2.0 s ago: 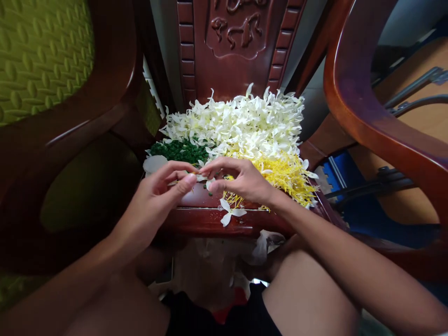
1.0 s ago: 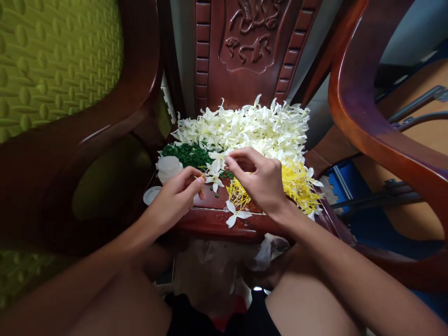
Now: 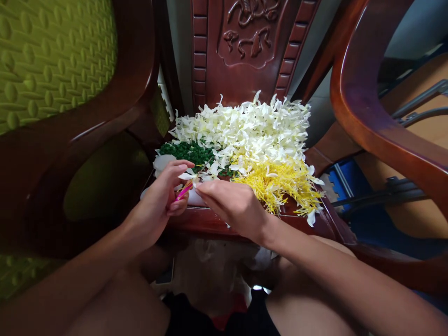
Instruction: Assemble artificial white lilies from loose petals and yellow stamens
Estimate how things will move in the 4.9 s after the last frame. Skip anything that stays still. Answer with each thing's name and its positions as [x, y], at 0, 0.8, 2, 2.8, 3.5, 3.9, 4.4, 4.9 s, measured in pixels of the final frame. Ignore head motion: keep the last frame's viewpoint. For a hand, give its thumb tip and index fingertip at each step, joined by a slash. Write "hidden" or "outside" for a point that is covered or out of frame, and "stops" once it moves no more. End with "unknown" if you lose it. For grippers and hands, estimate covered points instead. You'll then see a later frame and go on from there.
thin pink-handled needle with stamen and lily assembly: [188, 187] [180, 169] hidden [198, 179] [190, 185] [186, 192] stops
white three-lobed petal piece: [191, 178] [178, 181] hidden hidden hidden hidden hidden hidden
white three-lobed petal piece: hidden hidden [218, 166] [217, 169] [195, 183] [189, 193] stops
left hand: [192, 169]/[193, 170] [183, 170]/[176, 178] unknown
right hand: [205, 197]/[192, 194] [234, 162]/[231, 165] [222, 163]/[217, 162] [221, 174]/[232, 159] [202, 191]/[210, 174] [196, 202]/[204, 194] [198, 198]/[199, 192] [198, 197]/[201, 192]

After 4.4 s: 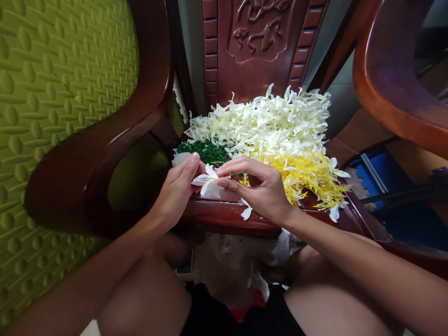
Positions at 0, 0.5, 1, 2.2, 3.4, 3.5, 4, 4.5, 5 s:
thin pink-handled needle with stamen and lily assembly: [206, 181] [208, 180] [206, 190] [201, 156] [208, 170] [209, 172] [215, 175] stops
white three-lobed petal piece: hidden hidden hidden [245, 138] [217, 165] [217, 168] [220, 172] stops
left hand: [203, 152]/[204, 179] [203, 156]/[209, 185] [189, 146]/[195, 191] [205, 165]/[189, 154] [215, 173]/[202, 162] [217, 174]/[204, 164] [222, 177]/[210, 166] [223, 177]/[213, 166] [225, 179]/[215, 172]
right hand: [217, 184]/[218, 179] [218, 183]/[220, 180] [234, 175]/[233, 169] [251, 138]/[247, 134] [232, 180]/[230, 164] [235, 176]/[232, 158] [228, 175]/[229, 169] [231, 174]/[230, 167] [230, 178]/[230, 172]

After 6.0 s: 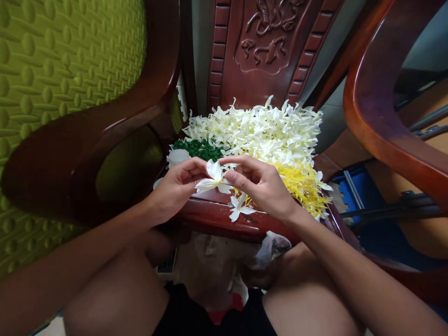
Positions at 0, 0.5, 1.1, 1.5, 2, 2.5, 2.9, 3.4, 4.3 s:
white three-lobed petal piece: [216, 176] [222, 190] [218, 183] [215, 184] [267, 173] [251, 144] [245, 158] [242, 148] [213, 171]
left hand: [218, 186]/[214, 175] [221, 189]/[217, 182] [220, 184]/[215, 180] [219, 184]/[215, 180] [216, 181]/[209, 176] [214, 177]/[206, 171] [221, 183]/[213, 177] [215, 181]/[212, 175] [218, 180]/[208, 171]
right hand: [223, 175]/[218, 162] [222, 183]/[226, 180] [236, 181]/[232, 170] [223, 195]/[218, 190] [284, 149]/[257, 140] [250, 153]/[256, 139] [245, 156]/[253, 159] [249, 155]/[254, 148] [223, 182]/[232, 166]

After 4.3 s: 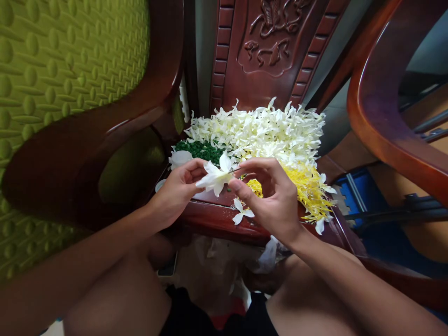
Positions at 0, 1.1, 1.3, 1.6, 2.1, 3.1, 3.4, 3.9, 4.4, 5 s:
thin pink-handled needle with stamen and lily assembly: [213, 178] [216, 184] [214, 185] [214, 186] [220, 186] [184, 171] [192, 176] [232, 185] [254, 198] [269, 195]
white three-lobed petal piece: [220, 174] [219, 181] [218, 183] [217, 183] hidden hidden hidden hidden hidden hidden
left hand: [224, 183]/[214, 173] [232, 190]/[217, 178] [230, 190]/[216, 180] [227, 189]/[213, 183] [226, 186]/[228, 175] [196, 163]/[191, 165] [209, 171]/[198, 174] [251, 182]/[240, 183] [267, 195]/[257, 193] [290, 199]/[276, 194]
right hand: [230, 185]/[239, 169] [228, 187]/[229, 188] [226, 190]/[227, 189] [223, 191]/[224, 190] [224, 187]/[227, 184] [230, 182]/[227, 183] [230, 209]/[228, 204] [250, 187]/[245, 186] [325, 190]/[328, 169] [325, 199]/[338, 179]

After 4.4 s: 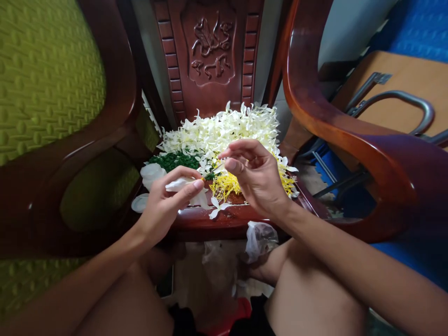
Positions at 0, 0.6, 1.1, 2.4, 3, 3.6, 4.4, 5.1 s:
thin pink-handled needle with stamen and lily assembly: [195, 187] [202, 181] [205, 161] [168, 172] [177, 178] [179, 176] [174, 173] [173, 176]
white three-lobed petal piece: hidden hidden hidden [231, 149] [209, 158] [208, 145] [187, 164] [176, 174]
left hand: [203, 182]/[200, 182] [216, 179]/[210, 180] [221, 159]/[221, 151] [178, 163]/[179, 169] [188, 172]/[188, 178] [189, 172]/[189, 178] [185, 168]/[184, 170] [183, 178]/[178, 160]
right hand: [223, 165]/[231, 149] [227, 171]/[234, 155] [217, 162]/[215, 158] [237, 144]/[233, 142] [216, 149]/[216, 148] [215, 149]/[219, 150] [200, 170]/[190, 168] [184, 176]/[184, 173]

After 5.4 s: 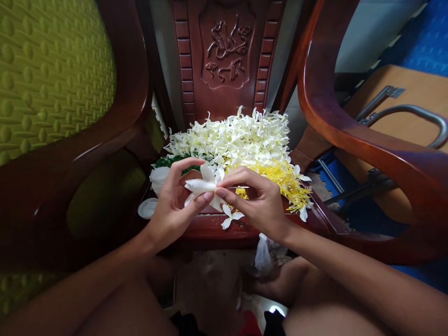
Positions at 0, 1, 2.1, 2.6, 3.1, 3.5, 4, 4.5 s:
thin pink-handled needle with stamen and lily assembly: [205, 187] [206, 198] [187, 185] [190, 189] [189, 184] [198, 183] [197, 182] [202, 184]
white three-lobed petal piece: [231, 217] [231, 217] [231, 217] [231, 218] [226, 197] [217, 194] [215, 207] [217, 213]
left hand: [216, 191]/[204, 164] [212, 202]/[208, 172] [187, 164]/[190, 174] [193, 176]/[193, 180] [203, 181]/[197, 178] [221, 197]/[199, 175] [223, 200]/[200, 175] [221, 201]/[203, 178]
right hand: [217, 192]/[217, 190] [224, 186]/[224, 176] [225, 187]/[223, 179] [237, 219]/[231, 222] [228, 199]/[227, 192] [218, 201]/[219, 194] [218, 197]/[217, 198] [224, 192]/[227, 187]

